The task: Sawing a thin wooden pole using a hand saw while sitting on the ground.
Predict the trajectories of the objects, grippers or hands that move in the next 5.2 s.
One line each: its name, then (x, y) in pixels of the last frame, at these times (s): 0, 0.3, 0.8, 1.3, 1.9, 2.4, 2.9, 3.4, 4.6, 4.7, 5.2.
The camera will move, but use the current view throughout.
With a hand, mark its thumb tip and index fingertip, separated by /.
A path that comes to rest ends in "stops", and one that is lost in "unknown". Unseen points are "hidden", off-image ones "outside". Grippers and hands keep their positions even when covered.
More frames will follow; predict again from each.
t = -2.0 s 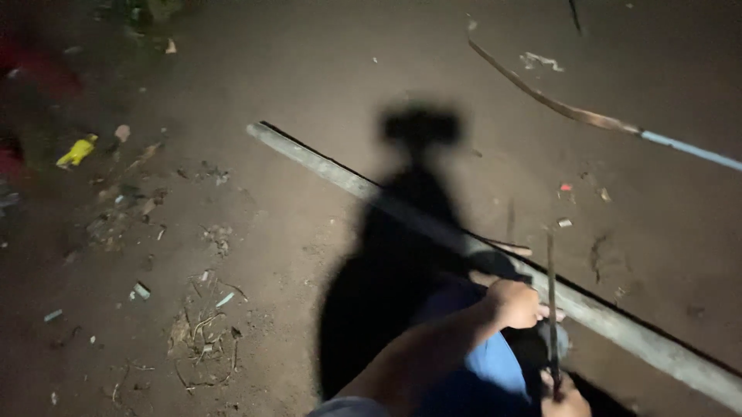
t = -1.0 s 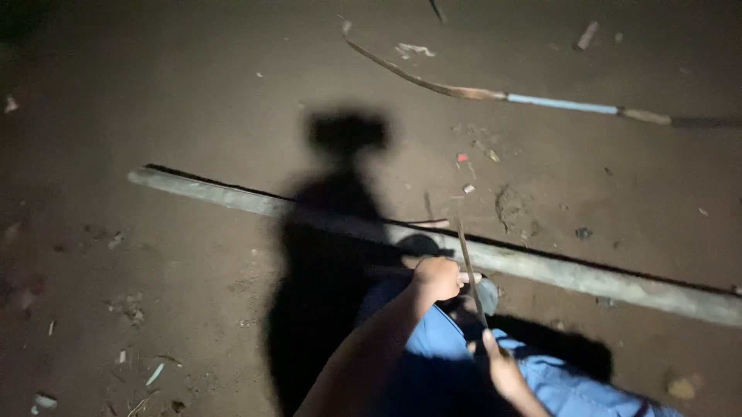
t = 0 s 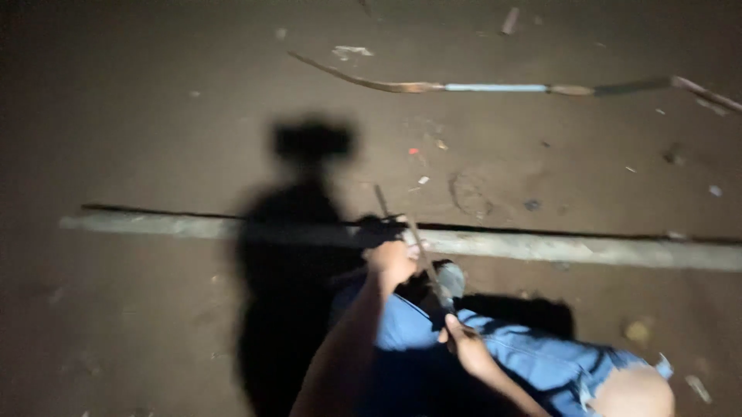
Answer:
hand saw with dark handle: (431, 275) (433, 264) (435, 271) (428, 268) (425, 266) (455, 265) (456, 264) (459, 262) (440, 264) stops
short thin wooden stick: (400, 255) (413, 251) (413, 255) (412, 261) (402, 248) (393, 247) (399, 241) stops
left hand: (411, 267)/(401, 260) (417, 262)/(409, 261) (417, 263)/(407, 260) (414, 268)/(407, 266) (409, 259)/(403, 251) (405, 251)/(396, 250) (413, 243)/(404, 236) (405, 238)/(403, 236) stops
right hand: (452, 317)/(443, 342) (446, 306)/(438, 331) (451, 315)/(445, 342) (443, 311)/(434, 338) (445, 309)/(438, 336) (477, 323)/(466, 345) (477, 323)/(465, 342) (480, 322)/(468, 341) (477, 321)/(467, 311) (476, 320)/(466, 310) (471, 323)/(464, 308)

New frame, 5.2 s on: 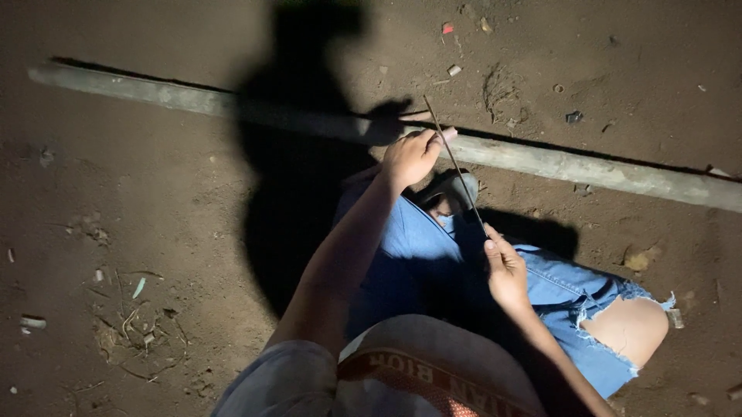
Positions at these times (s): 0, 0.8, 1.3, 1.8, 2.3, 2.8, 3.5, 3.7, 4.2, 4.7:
hand saw with dark handle: (463, 181) (470, 195) (470, 180) (463, 197) (449, 188) (451, 187) (453, 193) stops
short thin wooden stick: (428, 144) (431, 164) (432, 166) (431, 164) (415, 162) (423, 167) (424, 165) stops
left hand: (435, 142)/(434, 145) (446, 160)/(439, 165) (444, 160)/(439, 167) (446, 161)/(428, 169) (429, 161)/(419, 164) (428, 176)/(424, 160) (431, 174)/(428, 165) (431, 172)/(431, 163) (435, 173)/(435, 162) (437, 172)/(434, 163)
right hand: (489, 244)/(484, 228) (484, 247)/(480, 227) (487, 238)/(483, 219) (481, 248)/(479, 230) (469, 246)/(463, 230) (470, 243)/(463, 228) (472, 242)/(461, 245) (471, 242)/(461, 245) stops

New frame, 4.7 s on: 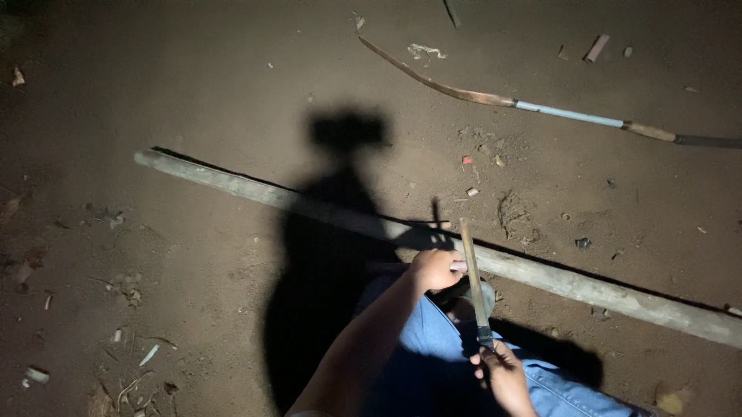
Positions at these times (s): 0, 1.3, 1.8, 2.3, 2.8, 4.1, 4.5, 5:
hand saw with dark handle: (477, 294) (475, 292) (479, 281) (473, 283) (477, 279) (479, 284) (481, 293) (483, 283)
right hand: (486, 350)/(478, 347) (485, 339)/(478, 339) (492, 326)/(475, 324) (494, 334)/(479, 334) (494, 331)/(481, 330) (499, 330)/(478, 333) stops

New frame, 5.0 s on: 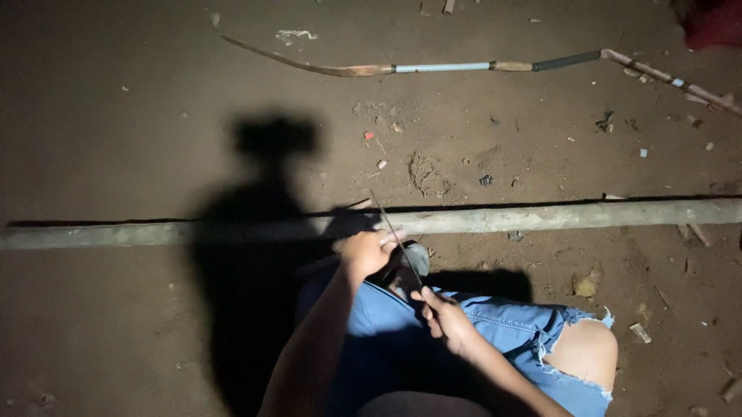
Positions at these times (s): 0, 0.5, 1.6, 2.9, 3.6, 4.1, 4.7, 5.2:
short thin wooden stick: (379, 241) (399, 250) (386, 240) (367, 230) (374, 239) (382, 247) (384, 249) (370, 239)
left hand: (389, 245)/(384, 244) (405, 253)/(412, 246) (392, 240)/(395, 232) (376, 237)/(374, 232) (381, 247)/(383, 239) (389, 250)/(388, 245) (390, 254)/(395, 242) (380, 249)/(376, 242)

